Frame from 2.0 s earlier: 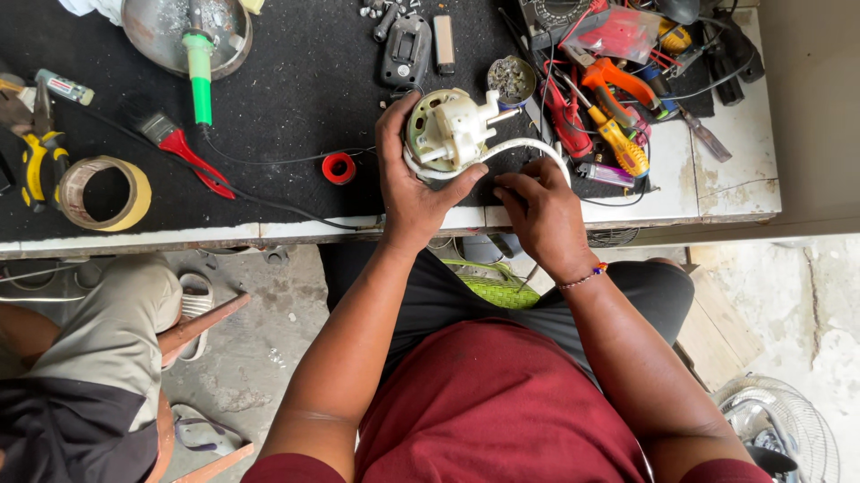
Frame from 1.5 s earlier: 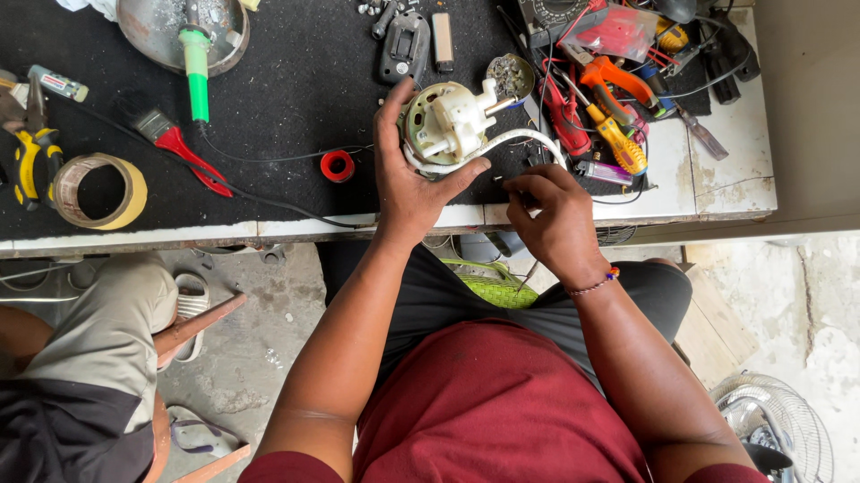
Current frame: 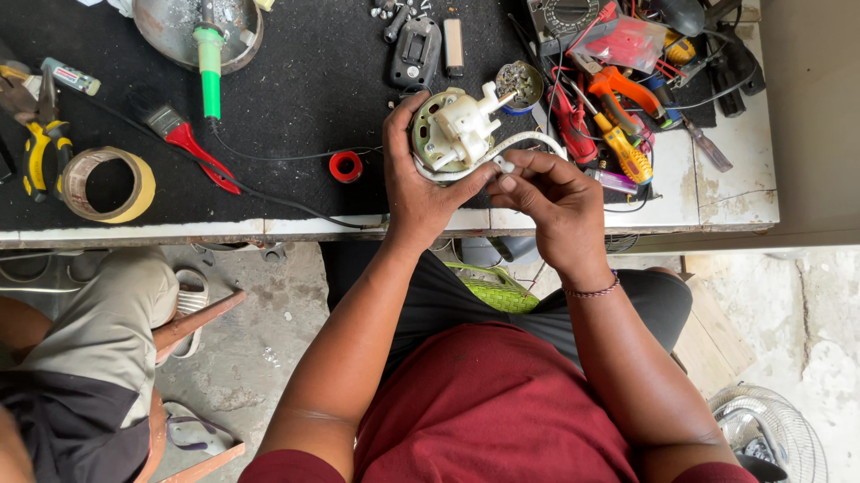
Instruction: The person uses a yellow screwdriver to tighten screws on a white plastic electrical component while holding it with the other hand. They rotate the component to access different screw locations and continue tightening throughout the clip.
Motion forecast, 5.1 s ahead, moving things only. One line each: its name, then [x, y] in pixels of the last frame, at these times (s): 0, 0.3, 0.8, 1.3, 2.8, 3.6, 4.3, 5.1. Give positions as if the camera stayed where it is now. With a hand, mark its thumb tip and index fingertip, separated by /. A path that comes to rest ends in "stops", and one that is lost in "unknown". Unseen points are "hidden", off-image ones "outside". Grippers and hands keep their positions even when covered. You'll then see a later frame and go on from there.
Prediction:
fan motor with white plastic gearbox and cord: [454, 131] [453, 131] [456, 131] [459, 131] [465, 132] [466, 135] stops
small white plastic cable clip: [504, 164] [505, 165] [508, 159] [509, 154] [513, 145] [512, 154] [508, 162] [511, 171]
left hand: [495, 167]/[422, 96] [495, 169]/[421, 97] [499, 167]/[423, 95] [502, 163]/[426, 93] [498, 165]/[434, 94] [498, 169]/[438, 93] [497, 175]/[444, 97] [495, 179]/[448, 96]
right hand: [502, 181]/[509, 158] [505, 180]/[509, 162] [506, 170]/[519, 155] [507, 163]/[522, 148] [514, 151]/[519, 132] [512, 167]/[516, 141] [507, 180]/[515, 142] [501, 186]/[508, 154]

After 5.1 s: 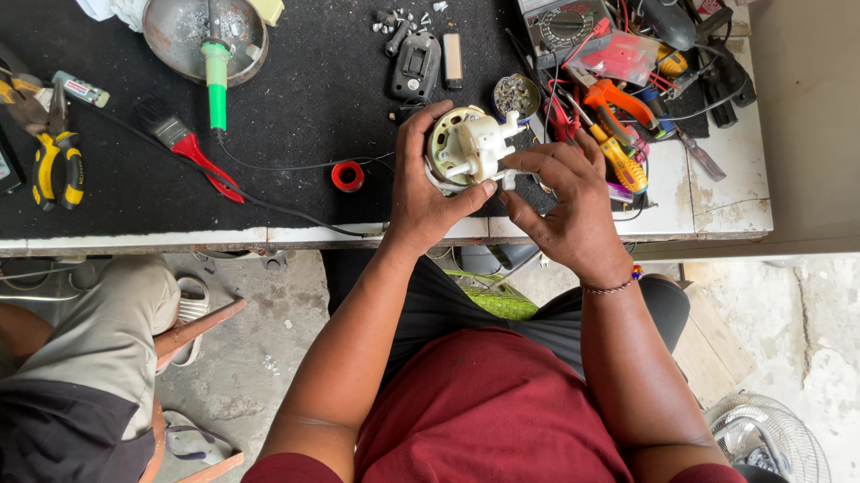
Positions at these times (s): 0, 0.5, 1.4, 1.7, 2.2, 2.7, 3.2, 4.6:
small white plastic cable clip: [508, 180] [510, 174] [511, 170] [509, 168] [499, 173] [497, 175] [498, 177] [490, 182]

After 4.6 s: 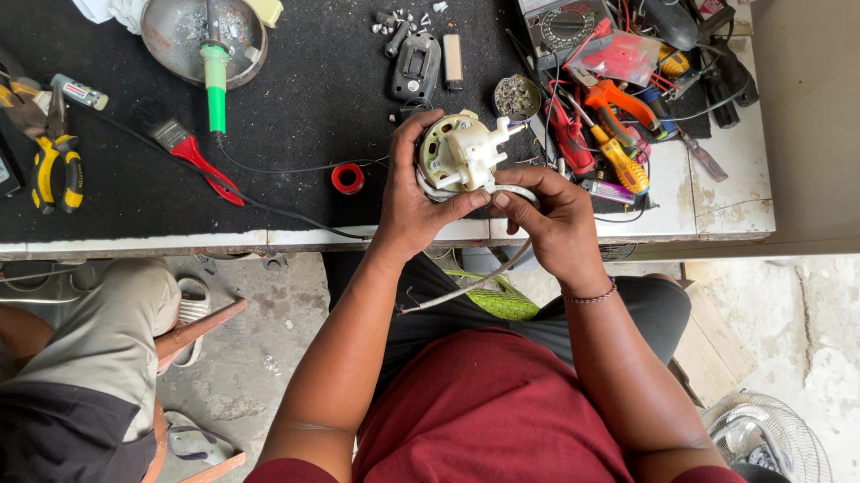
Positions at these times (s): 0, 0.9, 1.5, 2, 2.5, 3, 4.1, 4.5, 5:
fan motor with white plastic gearbox and cord: [460, 154] [463, 161] [471, 154] [465, 145] [449, 141] [449, 138] [455, 128] [458, 138] [456, 139]
small white plastic cable clip: [490, 185] hidden hidden hidden [479, 168] [484, 169] hidden hidden [493, 168]
left hand: [487, 197]/[437, 113] [491, 211]/[446, 122] [499, 206]/[459, 109] [477, 191]/[460, 116] [470, 187]/[443, 112] [469, 182]/[441, 107] [465, 173]/[443, 100] [476, 186]/[449, 112] [470, 177]/[449, 115]
right hand: [497, 196]/[499, 173] [497, 186]/[504, 177] [498, 176]/[514, 158] [494, 169]/[505, 155] [476, 186]/[490, 162] [475, 183]/[489, 158] [476, 169]/[483, 161] [478, 179]/[483, 178] [478, 180]/[503, 161]

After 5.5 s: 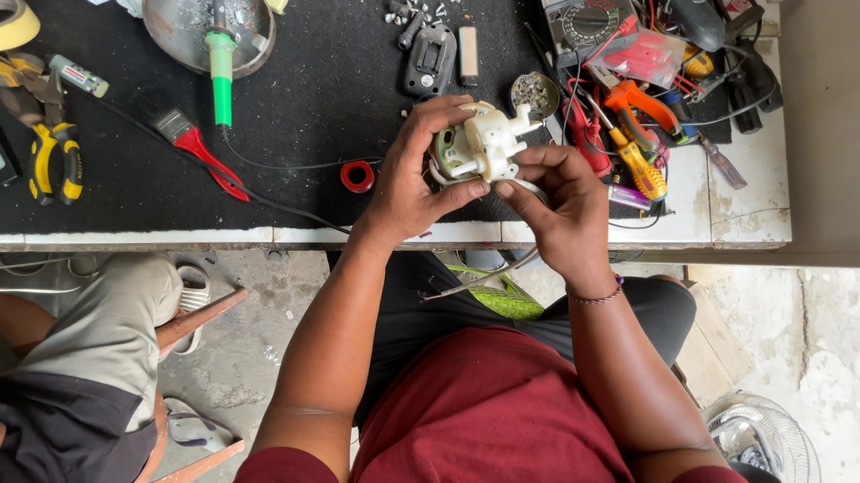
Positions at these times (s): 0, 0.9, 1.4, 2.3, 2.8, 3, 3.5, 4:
fan motor with white plastic gearbox and cord: [476, 144] [476, 146] [474, 147] [479, 164] [492, 169] [492, 169] [487, 167] [478, 163]
left hand: [489, 187]/[470, 111] [491, 194]/[470, 116] [489, 194]/[467, 116] [494, 217]/[478, 142] [520, 221]/[493, 143] [520, 221]/[498, 141] [518, 218]/[493, 142] [509, 216]/[481, 135]
right hand: [501, 185]/[523, 159] [511, 191]/[521, 166] [508, 189]/[517, 177] [510, 189]/[515, 197] [517, 195]/[532, 181] [516, 196]/[531, 176] [514, 209]/[513, 191] [550, 177]/[551, 171]

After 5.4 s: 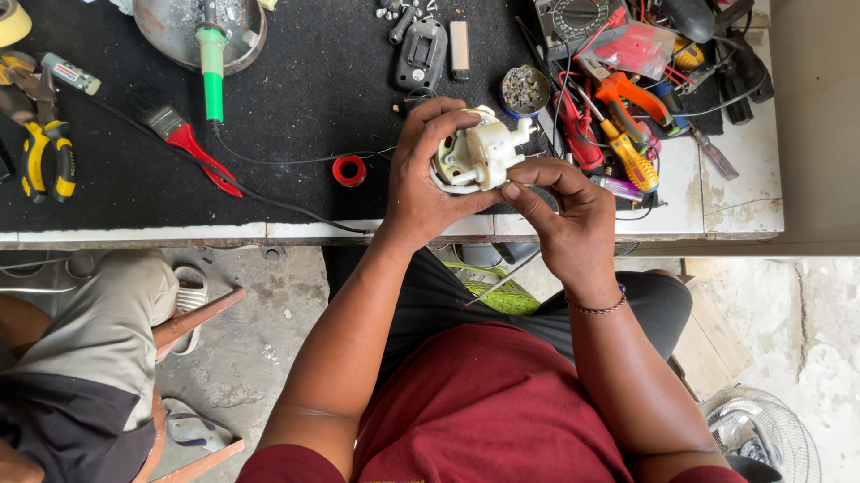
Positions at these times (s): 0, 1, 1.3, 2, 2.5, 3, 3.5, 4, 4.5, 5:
fan motor with white plastic gearbox and cord: [476, 152] [467, 168] stops
left hand: [513, 195]/[474, 120] [508, 205]/[461, 144] [503, 206]/[457, 146] [504, 208]/[458, 148] [497, 205]/[454, 149] [497, 209]/[452, 151] stops
right hand: [508, 189]/[517, 176] [496, 205]/[506, 192] [494, 208]/[504, 192] [491, 210]/[502, 192] [489, 214]/[499, 200] [489, 213]/[498, 201] [489, 211]/[501, 202] stops

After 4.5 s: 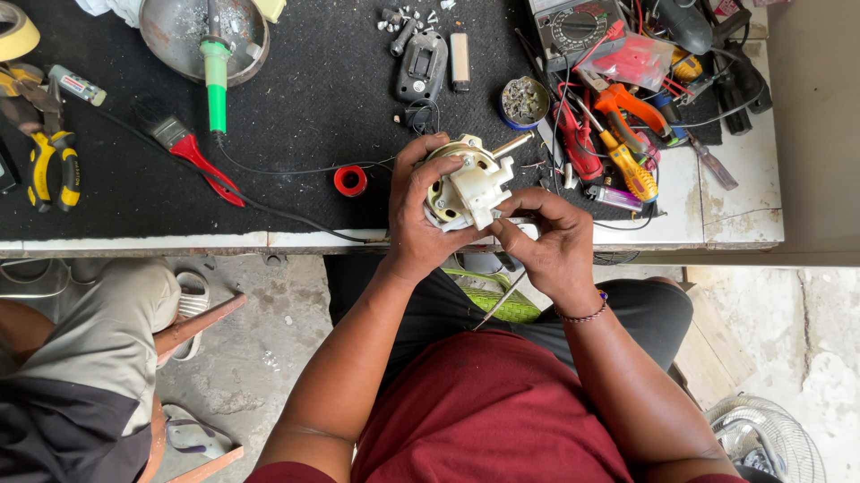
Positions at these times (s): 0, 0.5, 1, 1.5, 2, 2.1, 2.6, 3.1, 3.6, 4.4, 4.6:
left hand: [502, 221]/[458, 162] [501, 222]/[457, 162] [502, 225]/[456, 164] [503, 225]/[461, 171] [505, 226]/[464, 173] [506, 227]/[467, 173] [506, 228]/[464, 171] [506, 227]/[465, 171] [496, 233]/[453, 175] [505, 230]/[472, 165] [503, 221]/[470, 148]
right hand: [491, 221]/[502, 209] [495, 222]/[506, 209] [495, 223]/[506, 210] [499, 228]/[513, 211] [500, 229]/[511, 214] [498, 229]/[510, 214] [497, 227]/[508, 216] [497, 225]/[509, 216] [490, 230]/[498, 219] [501, 213]/[512, 202] [502, 200]/[509, 193]

